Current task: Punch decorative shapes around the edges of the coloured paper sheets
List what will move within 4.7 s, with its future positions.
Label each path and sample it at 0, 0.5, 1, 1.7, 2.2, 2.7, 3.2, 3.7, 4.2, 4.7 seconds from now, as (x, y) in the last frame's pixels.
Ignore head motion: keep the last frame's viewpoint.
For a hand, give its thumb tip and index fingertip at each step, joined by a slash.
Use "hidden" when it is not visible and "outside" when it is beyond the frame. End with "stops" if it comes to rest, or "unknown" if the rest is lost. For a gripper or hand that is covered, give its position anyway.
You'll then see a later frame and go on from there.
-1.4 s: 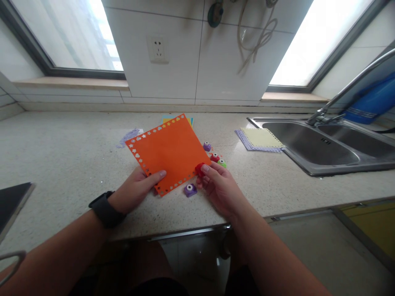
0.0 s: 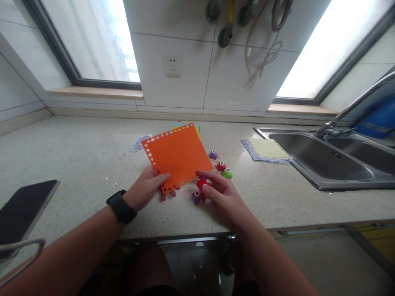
orange paper sheet: (177, 155) (177, 153) (170, 150) (161, 150) (168, 154) (176, 157) (179, 159) stops
red craft punch: (202, 186) (203, 183) (222, 173) (218, 180) (214, 177) (207, 178) (205, 180) stops
left hand: (174, 175)/(177, 175) (181, 176)/(183, 174) (178, 175)/(177, 173) (178, 177)/(176, 182) (179, 179)/(177, 183) (182, 182)/(178, 183) (183, 182)/(182, 182) (184, 183)/(183, 180) stops
right hand: (202, 187)/(198, 174) (201, 187)/(199, 173) (218, 179)/(223, 169) (210, 190)/(218, 174) (211, 182)/(212, 174) (208, 177)/(204, 180) (206, 177)/(203, 181) (204, 178)/(202, 182) stops

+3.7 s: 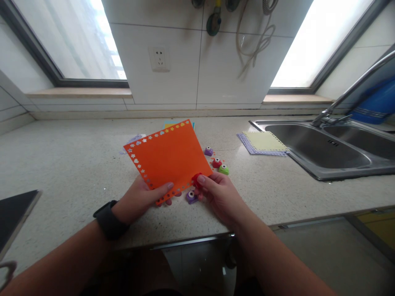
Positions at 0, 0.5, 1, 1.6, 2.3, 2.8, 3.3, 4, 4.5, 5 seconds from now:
red craft punch: (197, 180) (196, 180) (196, 180) (196, 180) (196, 180) (196, 180) (196, 181) (198, 183) (198, 180) (216, 171)
left hand: (176, 184)/(175, 181) (176, 184)/(176, 179) (177, 185)/(177, 179) (178, 185)/(178, 177) (177, 187)/(179, 180) (178, 187)/(179, 181) (179, 187)/(179, 183) (178, 191)/(180, 187) (178, 188)/(178, 186) (173, 178)/(176, 182)
right hand: (197, 177)/(195, 181) (196, 177)/(195, 182) (196, 178)/(194, 184) (196, 178)/(195, 184) (196, 177)/(195, 183) (197, 176)/(196, 183) (196, 177)/(196, 184) (196, 179)/(196, 184) (198, 177)/(198, 182) (218, 166)/(213, 171)

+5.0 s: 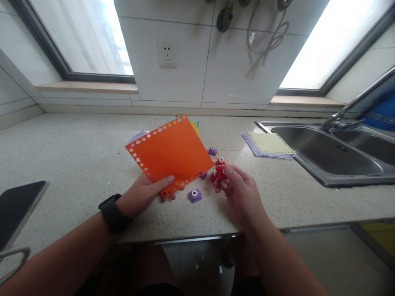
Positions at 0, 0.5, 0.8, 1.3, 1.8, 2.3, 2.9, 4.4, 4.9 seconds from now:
orange paper sheet: (170, 154) (169, 158) (168, 155) (174, 161) (180, 161) (171, 152) (148, 139) (164, 148) (163, 148)
red craft punch: (221, 171) (219, 186) (215, 192) (209, 194) stops
purple craft punch: (212, 151) (212, 151) (212, 151) (212, 151) (212, 151) (212, 151) (212, 151) (204, 136) (212, 135)
left hand: (177, 176)/(179, 180) (175, 172)/(177, 169) (173, 171)/(176, 167) (172, 176)/(175, 168) (177, 178)/(182, 174) (171, 170)/(173, 169) (157, 158)/(158, 154) (167, 165)/(168, 163) (167, 165)/(168, 163)
right hand: (223, 167)/(218, 171) (215, 187)/(214, 182) (211, 194)/(213, 193) (213, 180)/(210, 179) (207, 171)/(206, 171) (240, 150)/(235, 148) (215, 141)/(212, 141) (206, 132)/(207, 131) (209, 147)/(210, 129)

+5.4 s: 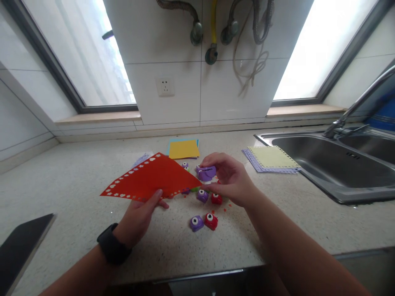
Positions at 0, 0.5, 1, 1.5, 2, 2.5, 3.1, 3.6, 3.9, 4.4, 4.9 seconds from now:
orange paper sheet: (154, 178) (148, 182) (149, 180) (148, 176) (147, 170) (151, 171) (168, 181) (170, 192) (168, 189) stops
purple craft punch: (206, 173) (204, 179) (203, 177) (200, 178) (197, 177) (196, 178) (206, 178) (205, 184) (207, 173) stops
left hand: (162, 190)/(165, 191) (162, 192)/(162, 198) (160, 191)/(162, 197) (160, 187)/(161, 185) (159, 186)/(159, 177) (163, 189)/(166, 183) (132, 177)/(149, 172) (162, 196)/(164, 190) (161, 190)/(162, 187) (163, 192)/(162, 188) (159, 189)/(159, 183)
right hand: (203, 190)/(205, 166) (199, 197)/(200, 173) (197, 193)/(197, 171) (194, 191)/(193, 173) (193, 189)/(196, 172) (193, 187)/(189, 173) (203, 183)/(198, 174) (201, 194)/(195, 178) (202, 185)/(201, 168) (203, 187)/(201, 169) (200, 180)/(198, 167)

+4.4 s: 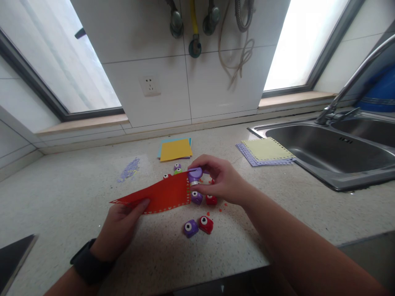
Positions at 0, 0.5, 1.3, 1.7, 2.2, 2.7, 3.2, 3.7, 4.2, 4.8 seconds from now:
left hand: (152, 199)/(152, 195) (148, 197)/(148, 189) (152, 198)/(154, 187) stops
right hand: (192, 190)/(190, 171) (188, 183)/(187, 169) (188, 171)/(191, 172) (187, 175)/(187, 178) (186, 177)/(188, 180) (187, 178)/(188, 181) (186, 178)/(188, 182) (186, 178)/(188, 182) (186, 179)/(190, 184) (186, 178)/(192, 183)

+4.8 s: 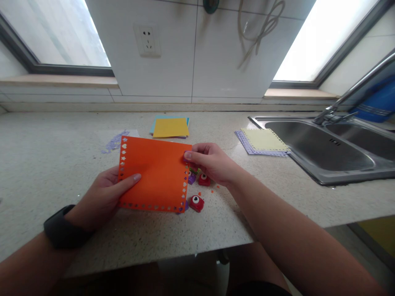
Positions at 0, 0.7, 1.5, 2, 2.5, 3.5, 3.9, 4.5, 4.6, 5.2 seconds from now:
orange paper sheet: (154, 174) (154, 173) (154, 174) (157, 177) (159, 176) (131, 152) (105, 143) (113, 150) (126, 150) (145, 166)
purple craft punch: (187, 156) (188, 155) (201, 149) (200, 158) (200, 156) (202, 151) (202, 151) hidden hidden hidden
left hand: (143, 175)/(146, 163) (144, 176)/(147, 163) (141, 174)/(145, 163) (141, 175)/(146, 164) (143, 174)/(148, 164) (124, 160)/(123, 149) (111, 154)/(107, 142) (119, 157)/(119, 150) (122, 158)/(121, 149) (130, 165)/(134, 154)
right hand: (183, 154)/(188, 162) (183, 153)/(190, 160) (197, 142)/(197, 148) (193, 160)/(195, 162) (190, 163)/(193, 167) (204, 143)/(199, 141) (192, 153)/(187, 150) (166, 173)/(169, 165) (167, 170)/(170, 165) (190, 148)/(189, 138)

